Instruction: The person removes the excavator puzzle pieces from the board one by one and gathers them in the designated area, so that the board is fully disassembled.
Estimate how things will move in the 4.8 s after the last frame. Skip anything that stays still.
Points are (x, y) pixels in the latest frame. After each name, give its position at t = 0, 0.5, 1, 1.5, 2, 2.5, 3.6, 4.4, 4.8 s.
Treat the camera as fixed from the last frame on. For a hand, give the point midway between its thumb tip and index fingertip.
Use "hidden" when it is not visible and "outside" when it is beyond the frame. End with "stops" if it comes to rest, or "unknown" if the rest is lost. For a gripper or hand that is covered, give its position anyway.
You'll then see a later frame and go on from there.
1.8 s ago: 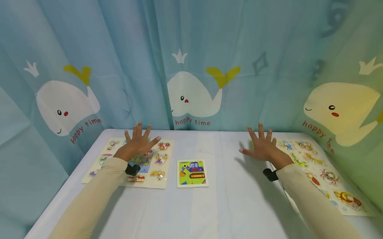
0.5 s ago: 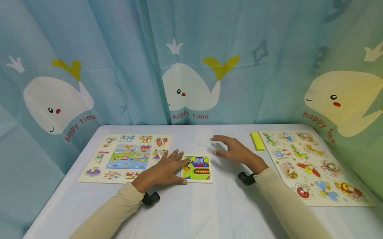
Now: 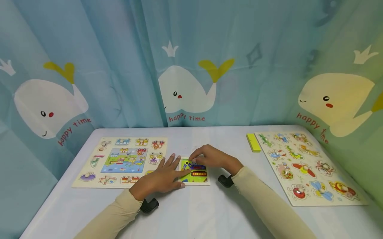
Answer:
green corner jigsaw piece with excavator arm: (186, 163) (186, 163) (186, 163) (186, 162) (186, 162) (187, 158) (213, 155) (215, 158) (216, 158)
right hand: (198, 160) (192, 159) (194, 159) (193, 161) (191, 162) (192, 162) (220, 153) (222, 156) (223, 156)

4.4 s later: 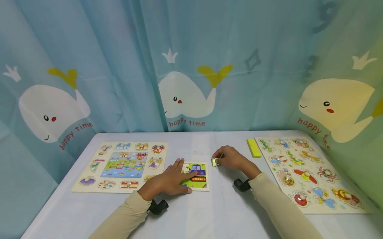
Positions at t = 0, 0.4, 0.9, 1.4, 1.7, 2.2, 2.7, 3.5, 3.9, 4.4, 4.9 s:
green and blue jigsaw piece with cab window: (194, 167) (194, 167) (194, 167) (194, 167) (194, 167) (191, 167) (192, 166) (195, 162) (201, 158) (216, 156) (226, 161)
right hand: (222, 160) (222, 161) (212, 156) (199, 163) (197, 165) (196, 167) (197, 166) (202, 160) (209, 156) (223, 153) (233, 158)

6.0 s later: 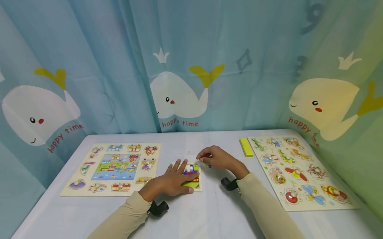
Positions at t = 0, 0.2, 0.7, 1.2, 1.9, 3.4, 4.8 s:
green corner jigsaw piece with blue cab edge: (195, 168) (195, 168) (195, 165) (193, 164) (219, 158) (233, 163) (233, 163)
right hand: (207, 160) (202, 164) (201, 168) (199, 165) (225, 156) (229, 149) (185, 167)

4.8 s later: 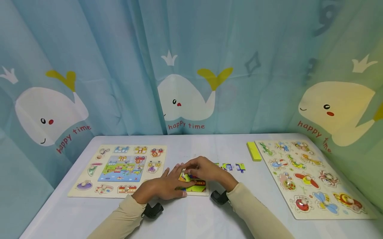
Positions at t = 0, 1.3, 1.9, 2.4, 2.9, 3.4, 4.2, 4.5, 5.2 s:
green jigsaw piece with orange bucket: (184, 177) (183, 177) (184, 178) (184, 178) (185, 165) (204, 166) (218, 175) stops
right hand: (191, 170) (192, 174) (191, 173) (191, 172) (192, 162) (210, 162) (225, 172) (225, 174) (221, 167)

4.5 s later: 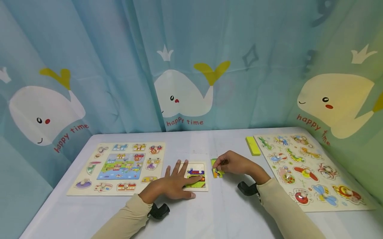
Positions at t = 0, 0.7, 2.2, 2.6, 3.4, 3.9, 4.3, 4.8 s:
purple and red jigsaw piece with knobs: (193, 173) (193, 173) (193, 170) (195, 166) (214, 167) (227, 168) (229, 172) (229, 173)
right hand: (224, 170) (220, 163) (196, 166) (202, 160) (220, 161) (233, 162) (235, 167) (236, 168)

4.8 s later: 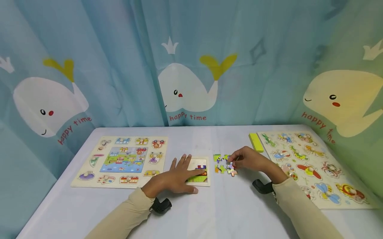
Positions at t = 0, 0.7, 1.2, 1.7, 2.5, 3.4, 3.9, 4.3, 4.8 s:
purple jigsaw piece with striped band: (202, 169) (202, 169) (202, 169) (202, 169) (202, 169) (217, 166) (228, 168) (238, 170) (246, 168)
right hand: (238, 164) (229, 155) (214, 164) (210, 164) (208, 164) (223, 159) (235, 163) (247, 166) (252, 165)

